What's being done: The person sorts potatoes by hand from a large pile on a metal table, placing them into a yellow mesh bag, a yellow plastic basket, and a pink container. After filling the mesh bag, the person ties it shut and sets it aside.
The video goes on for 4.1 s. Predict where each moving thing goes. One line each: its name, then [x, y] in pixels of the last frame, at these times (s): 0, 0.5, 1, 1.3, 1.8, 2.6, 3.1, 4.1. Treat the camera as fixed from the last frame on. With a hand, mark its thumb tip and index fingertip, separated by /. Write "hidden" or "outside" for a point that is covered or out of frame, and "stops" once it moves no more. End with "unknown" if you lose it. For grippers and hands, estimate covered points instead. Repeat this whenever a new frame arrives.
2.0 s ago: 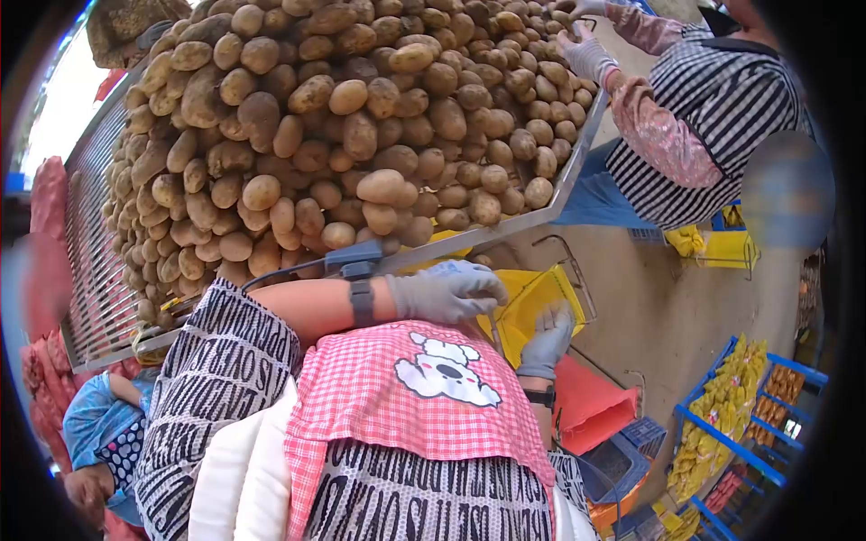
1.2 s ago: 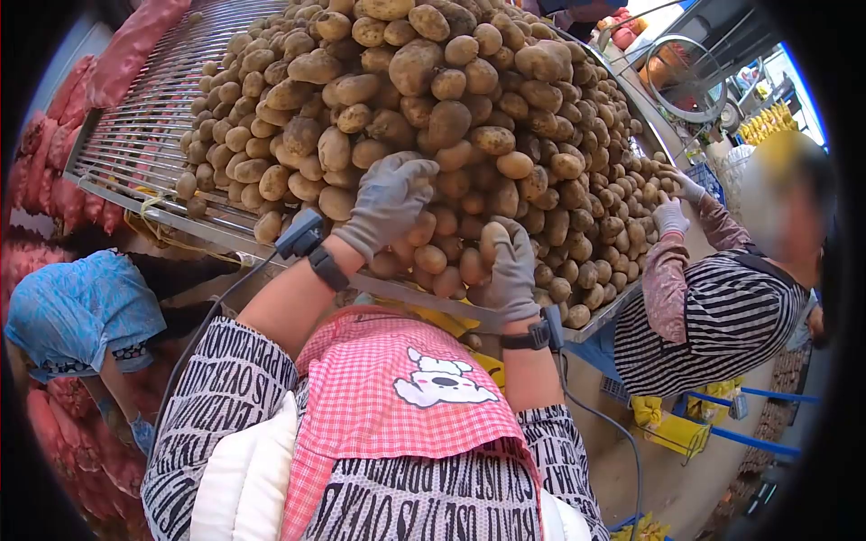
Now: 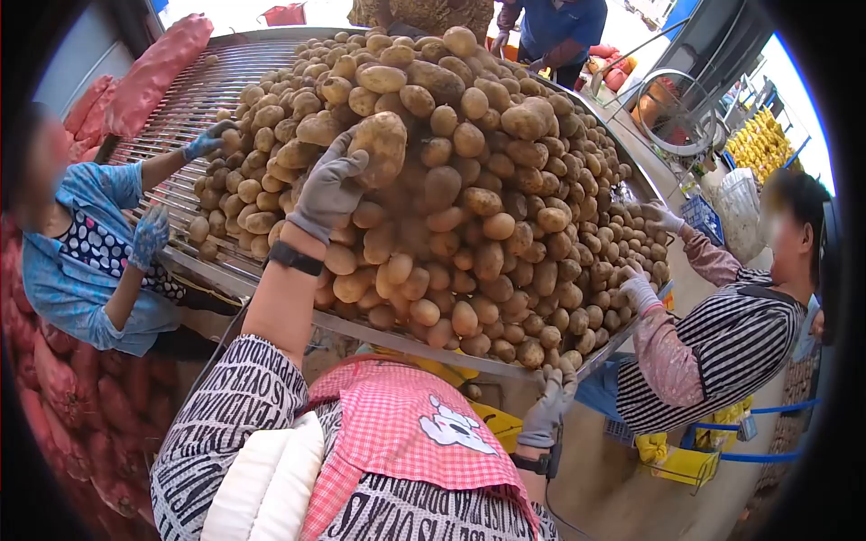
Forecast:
large oblong potato: [379, 146] [327, 290] [332, 297] [333, 299] [332, 300] [535, 449] hidden hidden
handful of round potatoes: hidden [465, 137] [492, 161] [413, 195] [442, 220] [521, 471] hidden hidden
left hand: [365, 152]/[369, 125] [297, 289]/[343, 269] [304, 296]/[352, 285] [304, 296]/[353, 283] [306, 295]/[353, 287] [540, 450]/[541, 438] [510, 348]/[516, 332] [465, 215]/[491, 205]
right hand: [557, 373]/[558, 363] [464, 154]/[478, 132] [498, 148]/[488, 138] [396, 204]/[419, 175] [471, 218]/[440, 196] [534, 474]/[530, 467] [556, 369]/[555, 359] [591, 245]/[585, 234]

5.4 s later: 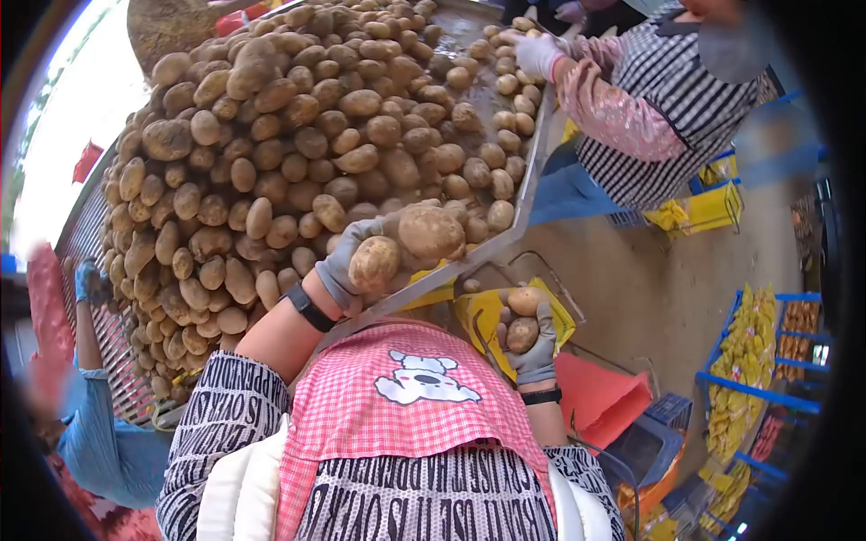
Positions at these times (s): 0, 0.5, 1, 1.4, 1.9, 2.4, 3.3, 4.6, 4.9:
pair of large potatoes: [403, 246] [513, 332] hidden hidden hidden hidden hidden hidden hidden
round brown potato: hidden hidden [326, 123] [345, 152] [506, 395] [517, 411] [481, 463] hidden hidden
left hand: [391, 242]/[421, 222] [489, 274]/[503, 246] [318, 164]/[331, 138] [348, 181]/[366, 144] [456, 341]/[483, 319] [444, 181]/[452, 153] [468, 323]/[477, 323] [392, 533]/[390, 516] [246, 336]/[248, 317]
right hand: [550, 305]/[525, 288] [551, 348]/[535, 346] [516, 292]/[499, 285] [514, 307]/[492, 299] [529, 388]/[518, 377] [541, 406]/[527, 388] [502, 476]/[497, 469] [458, 283]/[443, 282] [373, 231]/[365, 224]

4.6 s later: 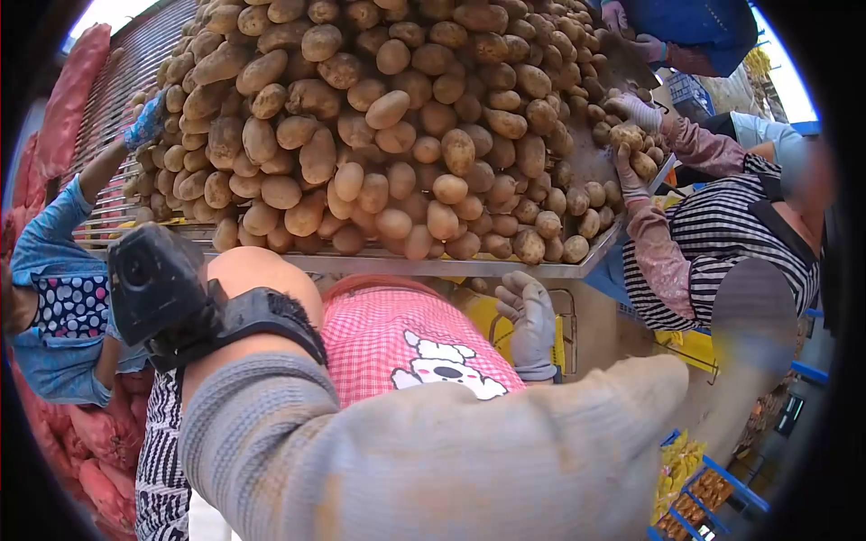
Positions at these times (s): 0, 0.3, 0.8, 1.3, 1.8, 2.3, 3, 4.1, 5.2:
large knobby potato: outside outside outside [486, 1] [548, 42] [564, 150] [513, 398] hidden hidden
pair of pale potatoes: hidden hidden hidden hidden outside outside [612, 233] [595, 372] hidden
left hand: [589, 514]/[619, 492] [402, 226]/[425, 206] [339, 17]/outside [394, 6]/outside outside outside [602, 225]/[623, 230] [612, 337]/[609, 367] [563, 303]/[573, 307]
right hand: [535, 285]/[516, 276] [511, 196]/[500, 184] [496, 0]/outside [495, 5]/outside [546, 54]/[549, 17] [622, 174]/[564, 116] [533, 425]/[525, 386] [568, 451]/[559, 432] [509, 312]/[499, 316]

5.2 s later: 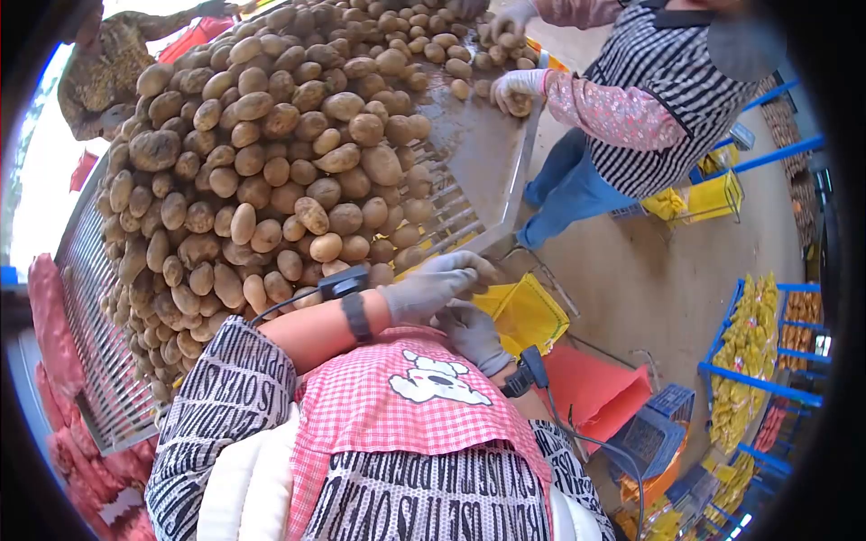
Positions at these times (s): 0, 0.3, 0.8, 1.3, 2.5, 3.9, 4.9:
handful of brown potatoes: hidden hidden [323, 220] [348, 138] [300, 279] [464, 339] [542, 358]
cracked round potato: hidden hidden hidden hidden [353, 276] [454, 397] [543, 391]
left hand: [473, 277]/[490, 274] [373, 262]/[387, 252] [314, 226]/[326, 214] [348, 121]/[357, 101] [274, 260]/[317, 241] [465, 367]/[495, 327] [538, 326]/[545, 317]
right hand: [439, 312]/[439, 318] [400, 230]/[400, 209] [365, 169]/[375, 102] [372, 175]/[386, 111] [347, 281]/[330, 219] [475, 365]/[440, 344] [569, 403]/[558, 391]

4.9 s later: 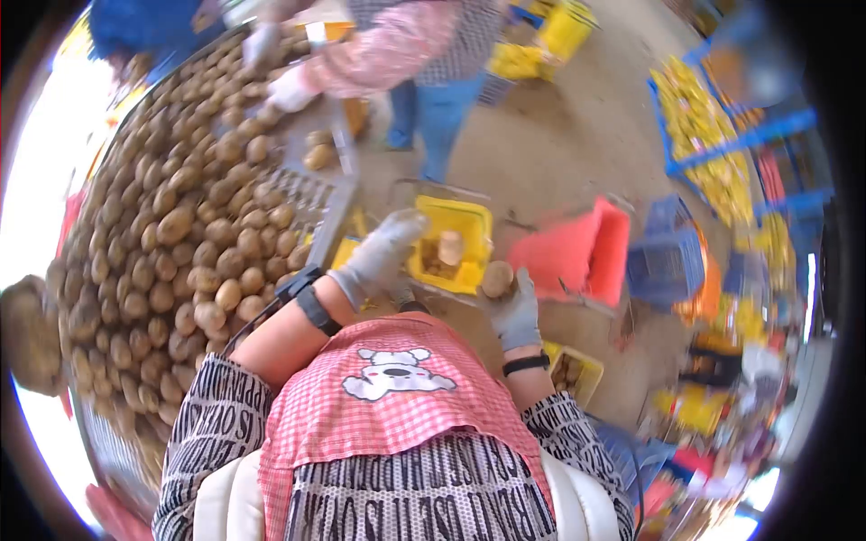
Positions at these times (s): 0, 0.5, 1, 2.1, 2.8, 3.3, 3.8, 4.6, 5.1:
pair of oval potatoes: hidden hidden [191, 305] [162, 333] [181, 325] [332, 240] [387, 252] hidden hidden
pair of round potatoes: hidden hidden hidden [213, 206] [266, 199] [402, 231] hidden hidden hidden
left hand: [416, 224]/[424, 214] [262, 327]/[272, 317] [208, 324]/[174, 297] [141, 336]/[149, 307] [164, 332]/[169, 301] [318, 227]/[336, 216] [387, 227]/[405, 236] [203, 402]/[204, 392] [175, 432]/[157, 437]
right hand: [529, 273]/[512, 270] [329, 259]/[323, 250] [235, 285]/[206, 263] [208, 221]/[210, 207] [249, 188]/[252, 193] [412, 204]/[378, 213] [448, 247]/[432, 251] [186, 311]/[171, 303] [184, 302]/[168, 294]

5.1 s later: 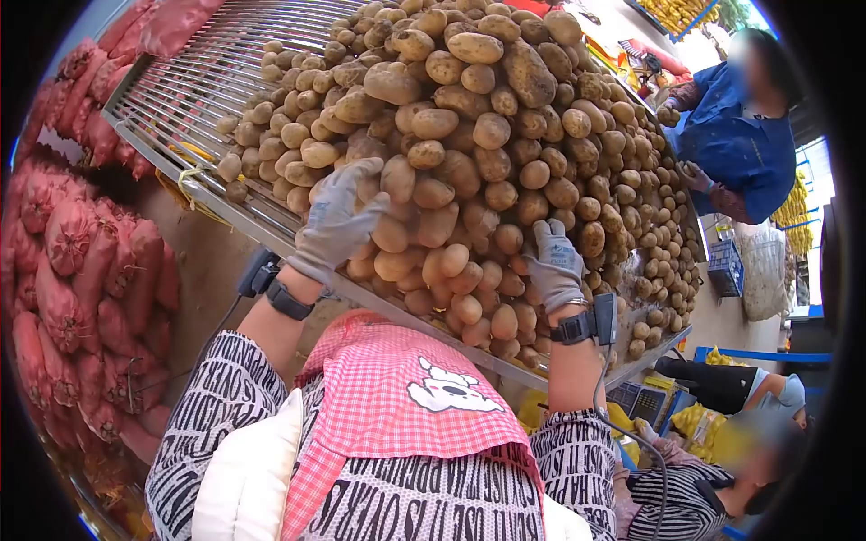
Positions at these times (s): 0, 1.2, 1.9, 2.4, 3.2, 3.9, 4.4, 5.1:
pair of long potatoes: hidden [343, 134] [366, 105] [368, 243] [542, 464] hidden hidden hidden
small oval potato: hidden [556, 262] [583, 370] [595, 366] [505, 473] hidden hidden hidden
left hand: [382, 199]/[373, 160] [347, 118]/[356, 100] [368, 96]/[374, 77] [355, 207]/[408, 215] [561, 464]/[548, 471] [461, 324]/[482, 294] [469, 298]/[509, 280] [496, 218]/[517, 211]
right hand: [528, 248]/[538, 225] [542, 263]/[570, 241] [606, 361]/[604, 352] [619, 356]/[617, 347] [524, 474]/[519, 463] [479, 357]/[533, 335] [530, 295]/[559, 283] [525, 297]/[549, 273]

